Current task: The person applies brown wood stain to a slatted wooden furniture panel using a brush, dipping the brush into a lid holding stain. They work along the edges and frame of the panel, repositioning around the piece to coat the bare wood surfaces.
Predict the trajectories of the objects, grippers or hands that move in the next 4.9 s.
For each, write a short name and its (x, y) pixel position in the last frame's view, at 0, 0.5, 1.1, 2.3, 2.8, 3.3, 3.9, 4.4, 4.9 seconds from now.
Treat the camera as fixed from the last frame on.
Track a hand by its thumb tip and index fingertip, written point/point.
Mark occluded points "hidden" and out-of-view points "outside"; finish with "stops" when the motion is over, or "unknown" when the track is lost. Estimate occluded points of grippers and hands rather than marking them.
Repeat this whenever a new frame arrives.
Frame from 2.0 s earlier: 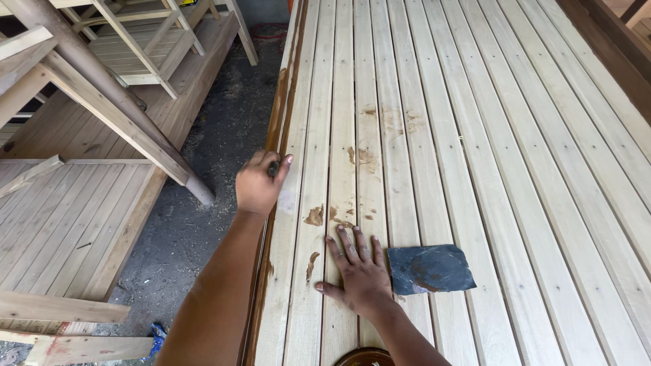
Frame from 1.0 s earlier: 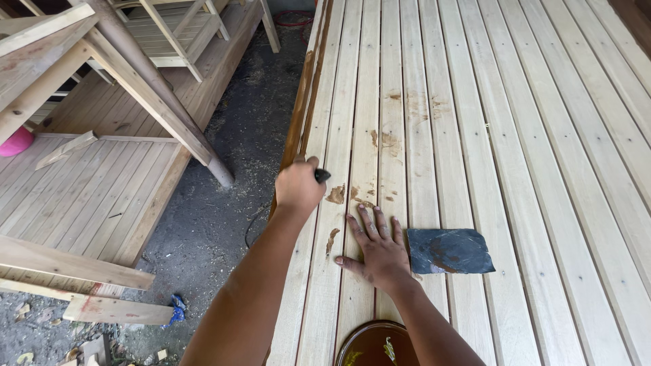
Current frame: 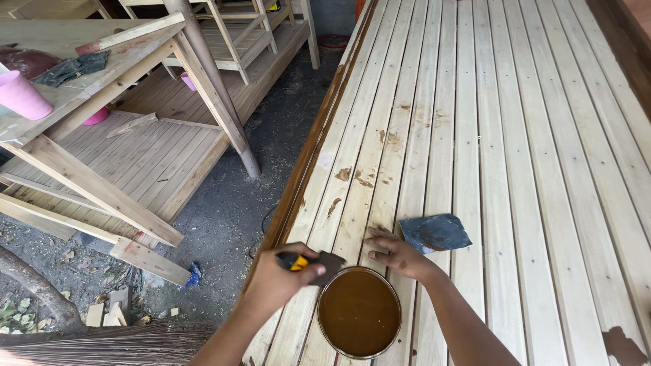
paintbrush with black and yellow handle: (310, 265) (349, 292) (338, 243) (319, 203) (267, 191) (243, 202) (261, 185) (301, 117) (335, 96)
round metal can lid of brown stain: (359, 312) (361, 310) (356, 247) (357, 222) (359, 221) (366, 219) stops
left hand: (318, 274)/(314, 266) (354, 306)/(351, 290) (340, 250)/(343, 240) (328, 197)/(323, 197) (261, 180)/(268, 188) (231, 192)/(242, 203) (252, 177)/(263, 185) (303, 110)/(299, 112) (348, 88)/(338, 92)
right hand: (368, 256)/(363, 241) (382, 251)/(374, 241) (385, 226)/(389, 215) (385, 225)/(395, 209) (322, 237)/(330, 213) (325, 254)/(327, 218) (330, 252)/(329, 211) (332, 181)/(334, 153) (342, 168)/(353, 140)

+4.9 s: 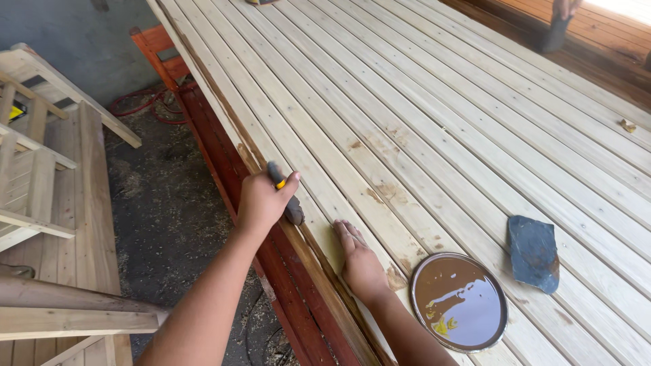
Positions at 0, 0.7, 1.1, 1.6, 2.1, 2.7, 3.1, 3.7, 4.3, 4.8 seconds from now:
paintbrush with black and yellow handle: (286, 193) (351, 246) (313, 195) (343, 214) (396, 310) (325, 226) (286, 164) (276, 146) (463, 252) (457, 262)
left hand: (299, 174)/(284, 185) (362, 236)/(351, 242) (329, 179)/(309, 190) (356, 212)/(349, 214) (409, 300)/(400, 302) (336, 209)/(332, 213) (294, 147)/(290, 150) (287, 152)/(281, 148) (480, 264)/(463, 254) (475, 267)/(457, 254)
right hand: (352, 261)/(338, 221) (352, 248)/(347, 217) (360, 251)/(344, 214) (364, 254)/(355, 226) (363, 236)/(351, 217) (368, 235)/(358, 218) (369, 224)/(367, 212) (374, 214)/(377, 207) (524, 310)/(530, 307) (496, 304)/(507, 306)

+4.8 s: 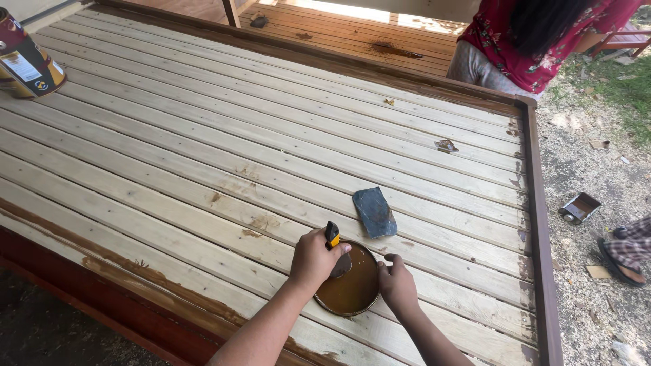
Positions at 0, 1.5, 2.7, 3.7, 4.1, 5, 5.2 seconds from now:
paintbrush with black and yellow handle: (337, 250) (130, 184) (155, 251) (153, 251) (188, 259) (243, 281) (248, 280)
round metal can lid of brown stain: (347, 279) (149, 192) stops
left hand: (349, 246)/(334, 244) (142, 186)/(130, 181) (160, 260)/(162, 252) (160, 254)/(159, 247) (214, 241)/(203, 255) (257, 272)/(247, 277) (256, 274)/(250, 267)
right hand: (380, 261)/(388, 257) (226, 233)/(244, 204) (221, 238)/(238, 207) (228, 235)/(239, 210) (227, 234)/(239, 209) (234, 235)/(242, 213) (235, 236)/(240, 214)

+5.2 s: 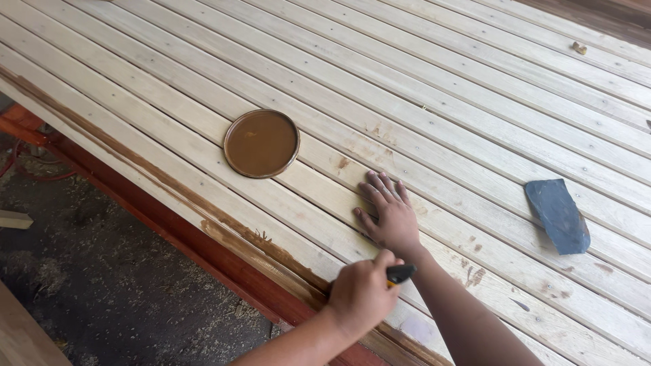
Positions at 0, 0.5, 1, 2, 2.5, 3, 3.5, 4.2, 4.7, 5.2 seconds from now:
paintbrush with black and yellow handle: (392, 279) (304, 237) (205, 173) (318, 244) (203, 174) (129, 128) (196, 126) (261, 151) (108, 131) (160, 146)
left hand: (402, 273)/(395, 263) (321, 217)/(313, 223) (222, 143)/(214, 148) (336, 228)/(329, 240) (212, 145)/(211, 153) (145, 104)/(140, 115) (209, 131)/(203, 131) (268, 167)/(263, 153) (124, 121)/(111, 128) (162, 133)/(144, 131)
right hand: (356, 210)/(362, 184) (358, 210)/(363, 184) (348, 213)/(358, 185) (338, 213)/(347, 187) (283, 193)/(282, 166) (294, 167)/(314, 145) (319, 176)/(333, 147) (307, 180)/(323, 149) (274, 187)/(271, 155) (220, 162)/(214, 137)

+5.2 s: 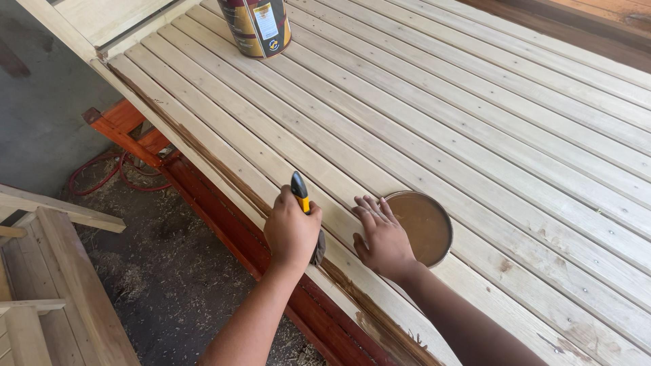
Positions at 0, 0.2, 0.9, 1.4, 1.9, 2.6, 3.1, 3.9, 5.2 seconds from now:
paintbrush with black and yellow handle: (307, 216) (323, 225) (313, 221) (391, 295) (288, 198) (284, 200) (274, 183) (218, 135) (296, 215)
left hand: (311, 202)/(295, 199) (332, 210)/(321, 207) (320, 207)/(311, 204) (399, 285)/(389, 280) (296, 183)/(288, 181) (288, 186)/(280, 186) (284, 174)/(277, 172) (226, 123)/(213, 114) (299, 214)/(291, 223)
right hand: (357, 236)/(354, 209) (349, 242)/(341, 208) (346, 245)/(346, 205) (350, 245)/(346, 207) (348, 244)/(346, 206) (318, 222)/(319, 189) (310, 201)/(310, 173) (282, 183)/(281, 158) (291, 192)/(287, 168)

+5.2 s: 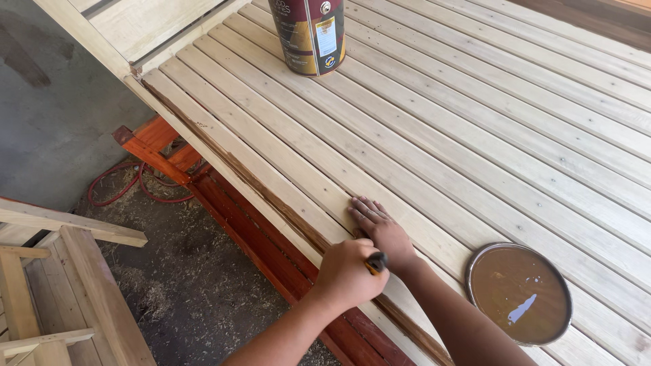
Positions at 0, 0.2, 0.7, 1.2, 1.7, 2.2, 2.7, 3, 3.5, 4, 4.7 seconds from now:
paintbrush with black and yellow handle: (371, 266) (319, 233) (303, 195) (405, 279) outside (450, 314) outside outside (515, 287) (518, 293) (463, 256)
left hand: (375, 264)/(367, 275) (328, 226)/(321, 232) (303, 198)/(300, 199) (407, 276)/(398, 289) outside (461, 315)/(440, 313) outside outside (522, 296)/(519, 283) (532, 301)/(519, 289) (470, 246)/(461, 246)
right hand: (355, 231)/(349, 203) (357, 235)/(351, 207) (358, 231)/(350, 207) (422, 274)/(407, 248) (591, 336)/(583, 309) outside/(602, 353) outside outside outside outside outside

